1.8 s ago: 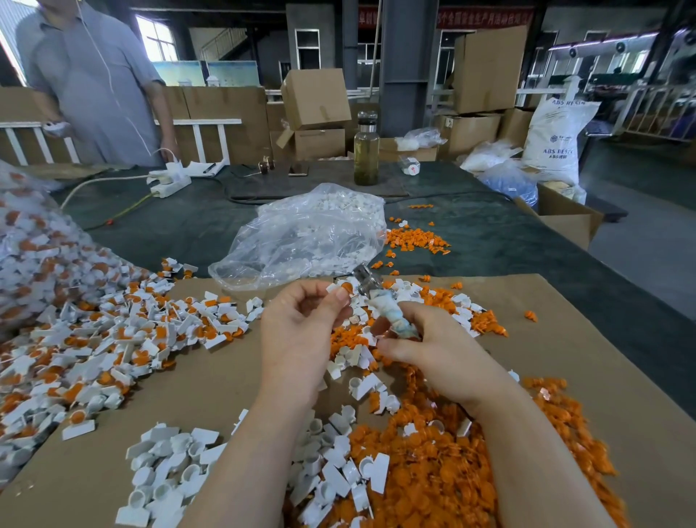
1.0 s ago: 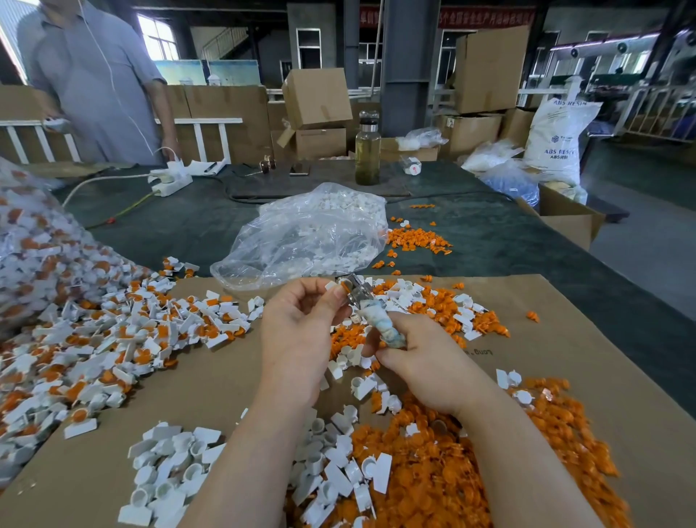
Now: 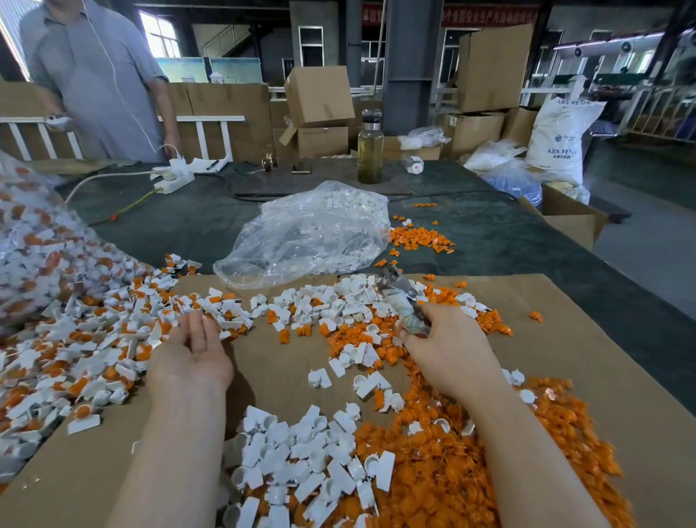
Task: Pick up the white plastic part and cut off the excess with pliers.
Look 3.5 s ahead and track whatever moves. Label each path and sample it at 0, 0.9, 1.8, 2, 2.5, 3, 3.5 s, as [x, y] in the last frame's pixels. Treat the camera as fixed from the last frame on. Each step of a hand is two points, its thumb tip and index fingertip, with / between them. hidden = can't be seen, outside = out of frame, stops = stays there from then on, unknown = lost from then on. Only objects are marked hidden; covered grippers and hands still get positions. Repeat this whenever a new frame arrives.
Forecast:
pliers with taped red handles: [403, 305] [378, 332] [402, 284] [402, 282] [402, 277] [401, 278] [389, 282]
small white plastic part: [319, 378] hidden [335, 304] [349, 307] [364, 304] [370, 299] [364, 297]
left hand: [179, 340]/[186, 322] [329, 371]/[319, 359] [352, 293]/[352, 298] [356, 300]/[350, 301] [367, 302]/[361, 304] [377, 299]/[373, 304] [372, 294]/[365, 300]
right hand: [403, 324]/[410, 334] [393, 350]/[399, 340] [377, 311]/[384, 304] [376, 307]/[381, 303] [376, 296]/[386, 291] [377, 294]/[388, 290] [376, 307]/[383, 307]

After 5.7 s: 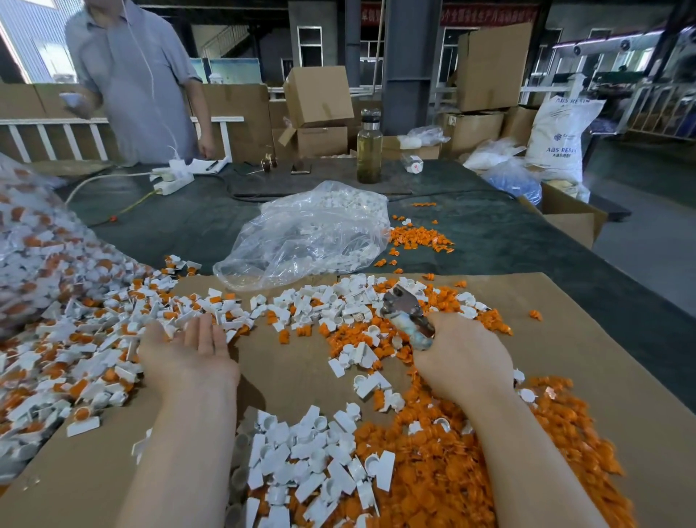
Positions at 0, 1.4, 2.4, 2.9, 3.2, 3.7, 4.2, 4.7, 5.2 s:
pliers with taped red handles: [407, 320] [406, 289] [406, 277] [410, 275] [411, 274] [400, 273] [392, 300] [385, 313] [381, 311]
small white plastic part: hidden hidden [366, 293] [366, 288] [371, 288] [365, 288] [351, 286] [348, 284] [345, 286]
left hand: [158, 324]/[184, 326] [358, 318]/[364, 323] [377, 301]/[373, 296] [374, 296]/[371, 290] [379, 293]/[376, 290] [370, 288]/[367, 290] [350, 285]/[352, 287] [349, 286]/[351, 287] [339, 289]/[342, 289]
right hand: [418, 340]/[424, 338] [395, 308]/[403, 306] [381, 290]/[391, 295] [383, 287]/[389, 290] [382, 287]/[390, 288] [376, 291]/[384, 299] [375, 332]/[381, 326] [376, 347]/[371, 348] [377, 342]/[378, 343]

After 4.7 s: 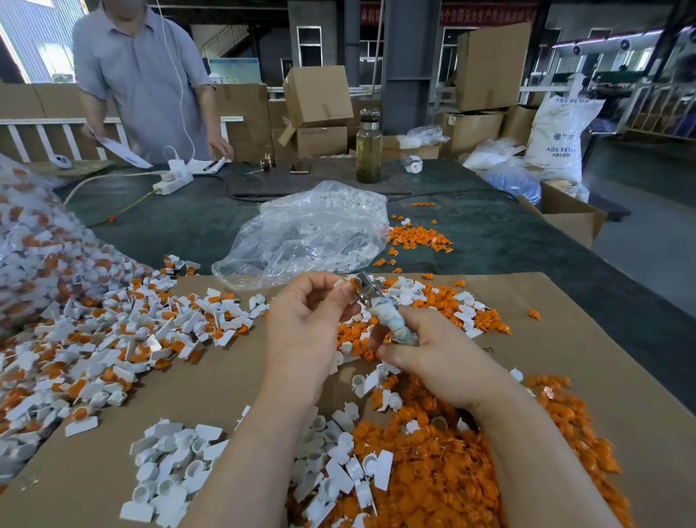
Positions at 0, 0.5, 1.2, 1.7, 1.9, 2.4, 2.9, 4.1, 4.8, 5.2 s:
pliers with taped red handles: [384, 311] [380, 310] [399, 321] [391, 339] [393, 330] [399, 305] [411, 283] [403, 280] [399, 296] [387, 313]
small white plastic part: [347, 283] [344, 285] [221, 297] hidden hidden hidden hidden hidden hidden hidden
small white plastic part: hidden hidden hidden hidden hidden hidden [360, 320] [366, 298] [357, 297] [351, 289]
left hand: [348, 285]/[350, 285] [337, 288]/[341, 288] [209, 298]/[214, 294] [343, 358]/[343, 340] [347, 364]/[345, 341] [331, 335]/[333, 334] [345, 311]/[360, 307] [377, 306]/[368, 302] [360, 295]/[359, 298] [351, 293]/[351, 293]
right hand: [375, 346]/[370, 347] [376, 341]/[377, 341] [405, 338]/[412, 334] [403, 361]/[404, 350] [398, 349]/[403, 340] [393, 327]/[407, 332] [394, 317]/[395, 307] [375, 294]/[388, 293] [383, 328]/[387, 320] [375, 351]/[382, 349]

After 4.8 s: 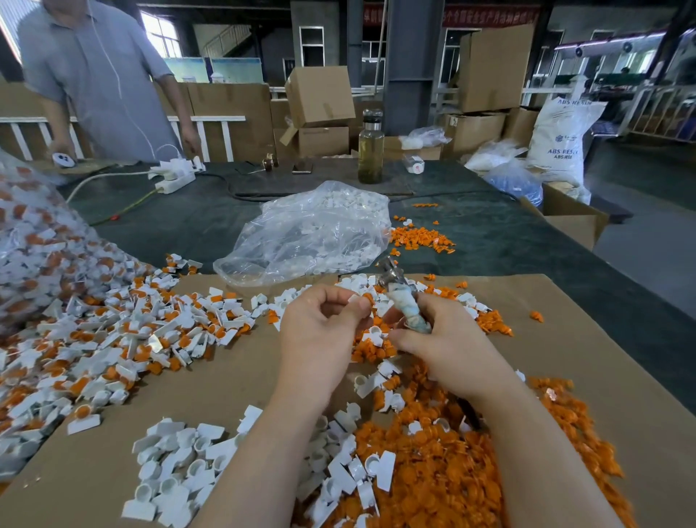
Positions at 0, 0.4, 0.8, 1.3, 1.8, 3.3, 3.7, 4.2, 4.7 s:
pliers with taped red handles: [402, 297] [390, 314] [385, 316] [385, 314] [411, 325] [408, 284] stops
small white plastic part: [360, 298] [354, 290] [351, 290] [302, 291] hidden hidden hidden hidden hidden
small white plastic part: hidden hidden hidden hidden hidden [354, 302] [365, 301] [367, 293] [371, 293]
left hand: [363, 296]/[362, 299] [354, 294]/[354, 294] [351, 294]/[352, 294] [302, 296]/[305, 293] [203, 315]/[209, 305] [361, 310]/[362, 296] [374, 306]/[362, 301] [380, 295]/[372, 289] [380, 294]/[375, 287]
right hand: [385, 330]/[389, 322] [377, 352]/[385, 350] [383, 350]/[374, 349] [381, 338]/[392, 339] [429, 339]/[421, 327] [390, 298]/[392, 291] [381, 292]/[386, 290] [383, 289]/[398, 296] [383, 293]/[396, 296]

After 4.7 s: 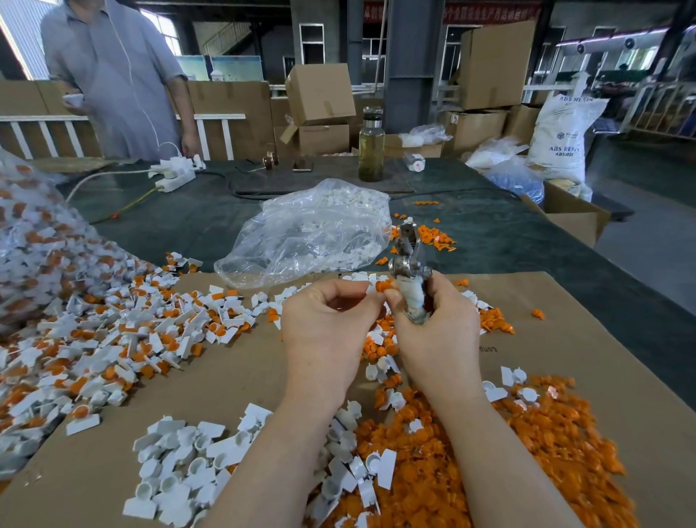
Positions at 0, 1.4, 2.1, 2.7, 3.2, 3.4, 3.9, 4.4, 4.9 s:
pliers with taped red handles: [410, 279] [398, 309] [388, 310] [392, 314] [377, 308] [370, 302] [417, 305] [396, 318] [403, 295]
small white plastic part: [372, 291] [359, 284] [347, 283] hidden hidden hidden hidden hidden hidden
left hand: [381, 292]/[375, 285] [365, 290]/[364, 286] [347, 288]/[347, 283] [214, 303]/[218, 299] [398, 326]/[390, 294] [391, 302]/[375, 285] [354, 361]/[361, 317] [364, 352]/[357, 333] [363, 325]/[365, 314]
right hand: [383, 291]/[396, 294] [385, 337]/[379, 332] [388, 332]/[388, 332] [392, 334]/[406, 339] [381, 345]/[385, 327] [383, 341]/[372, 308] [436, 338]/[438, 339] [407, 338]/[419, 337] [400, 317]/[416, 329]

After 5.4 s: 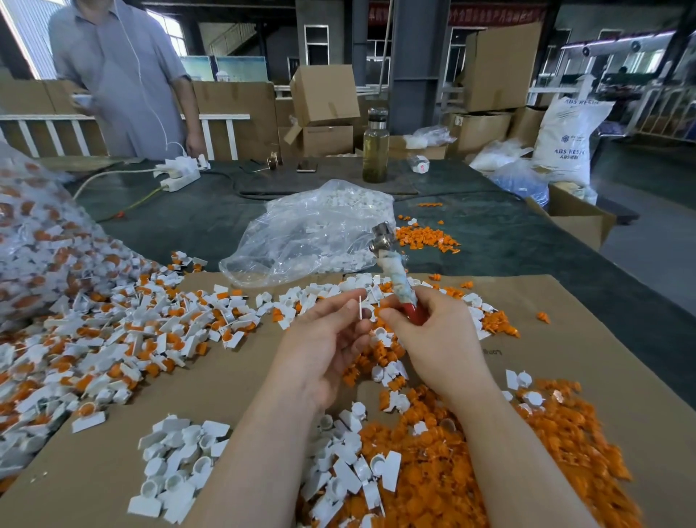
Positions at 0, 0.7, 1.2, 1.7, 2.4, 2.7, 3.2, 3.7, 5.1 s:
pliers with taped red handles: [397, 278] [402, 268] [407, 267] [394, 269] [400, 264] [397, 266] [387, 305] [376, 315] [433, 307]
small white plastic part: [362, 308] [355, 296] [373, 289] [371, 291] [366, 292] [366, 292] [333, 286] [328, 285] hidden
left hand: [360, 305]/[368, 296] [368, 299]/[357, 295] [380, 297]/[379, 288] [382, 292]/[375, 290] [373, 291]/[369, 292] [370, 293]/[367, 292] [337, 290]/[334, 285] [335, 289]/[331, 284] [301, 301]/[294, 295]
right hand: [381, 307]/[386, 308] [378, 294]/[386, 295] [386, 289]/[397, 292] [384, 297]/[383, 292] [381, 291]/[385, 302] [380, 292]/[386, 307] [374, 335]/[381, 333] [377, 354]/[369, 345] [445, 331]/[453, 327]

